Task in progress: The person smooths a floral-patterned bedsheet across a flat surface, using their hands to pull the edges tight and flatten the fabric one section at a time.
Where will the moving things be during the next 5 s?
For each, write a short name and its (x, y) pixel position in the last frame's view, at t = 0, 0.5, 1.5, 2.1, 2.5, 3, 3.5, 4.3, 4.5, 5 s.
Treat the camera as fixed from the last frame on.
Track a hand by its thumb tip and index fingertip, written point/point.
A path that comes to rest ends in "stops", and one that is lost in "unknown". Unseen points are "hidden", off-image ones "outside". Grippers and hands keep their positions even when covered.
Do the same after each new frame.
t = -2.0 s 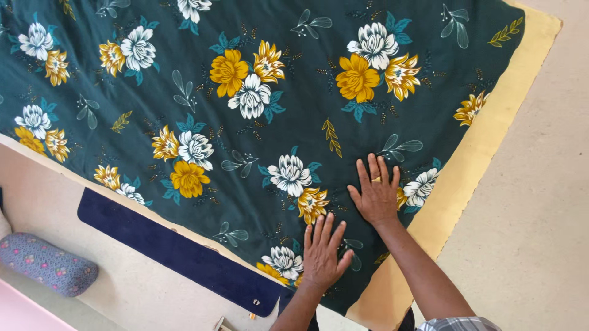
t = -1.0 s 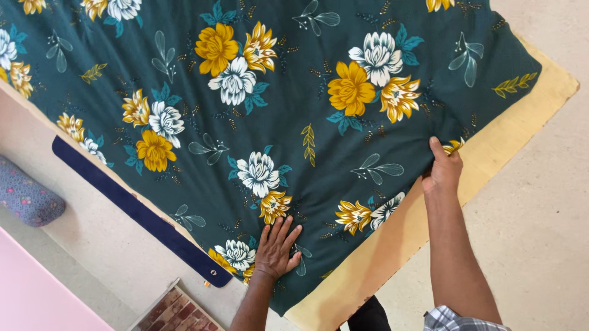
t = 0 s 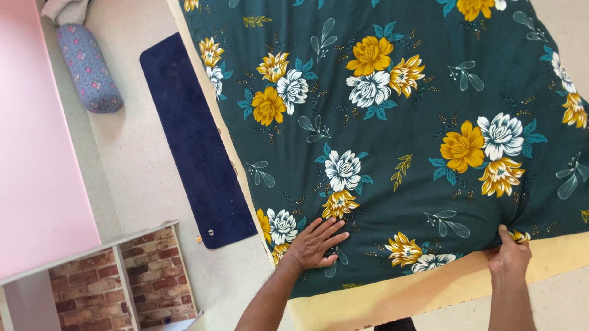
dark green floral bedsheet: (382, 74) (381, 75) (373, 79) (369, 83) (367, 79) (371, 77) (381, 71) (383, 71) stops
left hand: (337, 257)/(347, 233) (292, 239)/(260, 244) (286, 250)/(273, 264) (347, 238)/(324, 222) (344, 235)/(323, 219) (343, 232)/(324, 215) (339, 239)/(318, 221) (494, 221)/(472, 195) (550, 202)/(531, 175) (536, 203)/(520, 177)
right hand: (499, 224)/(507, 221) (587, 187)/outside (572, 181)/outside (588, 183)/(585, 192) outside/(578, 189) (577, 207)/outside (571, 197)/outside (552, 181)/(580, 161) (556, 184)/(574, 163) (544, 113)/(551, 100)

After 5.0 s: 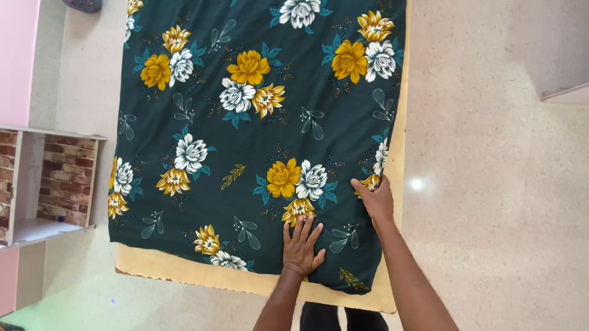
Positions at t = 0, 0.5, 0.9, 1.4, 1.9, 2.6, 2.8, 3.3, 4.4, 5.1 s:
dark green floral bedsheet: (250, 87) (247, 87) (254, 87) (253, 93) (257, 98) (260, 97) (261, 90) (265, 96) (249, 76) (253, 85)
left hand: (322, 247)/(319, 222) (323, 249)/(318, 223) (379, 244)/(367, 213) (379, 242)/(368, 216) (382, 244)/(371, 218) (382, 243)/(372, 218) (382, 241)/(372, 216) (309, 243)/(284, 239) (333, 80)/(303, 81) (346, 20)/(323, 4)
right hand: (352, 180)/(374, 174) (361, 181)/(365, 187) (379, 163)/(387, 165) (364, 122)/(362, 118) (382, 99)/(379, 105) (380, 67)/(390, 56) (346, 70)/(355, 42) (345, 66)/(358, 43) outside outside

